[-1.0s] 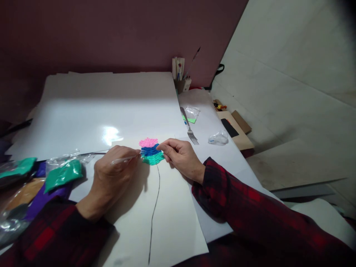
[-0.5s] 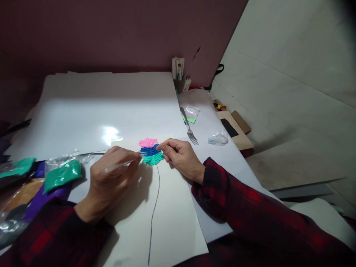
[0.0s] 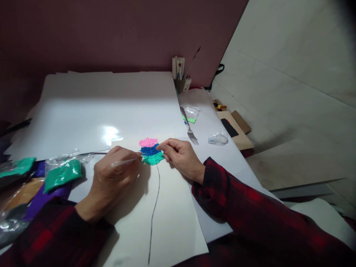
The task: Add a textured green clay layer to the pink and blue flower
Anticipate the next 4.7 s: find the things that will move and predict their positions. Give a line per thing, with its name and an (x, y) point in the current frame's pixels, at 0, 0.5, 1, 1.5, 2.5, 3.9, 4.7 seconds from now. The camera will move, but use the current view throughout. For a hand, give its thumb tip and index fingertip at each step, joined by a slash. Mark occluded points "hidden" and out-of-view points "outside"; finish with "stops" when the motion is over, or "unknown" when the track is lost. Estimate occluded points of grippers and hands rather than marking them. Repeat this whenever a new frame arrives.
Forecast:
clear plastic sculpting tool: (125, 162) (124, 161) (122, 159) (116, 161) (110, 162) (123, 160) (125, 159)
left hand: (137, 159)/(140, 159) (136, 159)/(139, 159) (136, 158)/(138, 158) (137, 160)/(137, 156) (131, 158)/(132, 158) (143, 164)/(142, 162) (144, 163)/(145, 163)

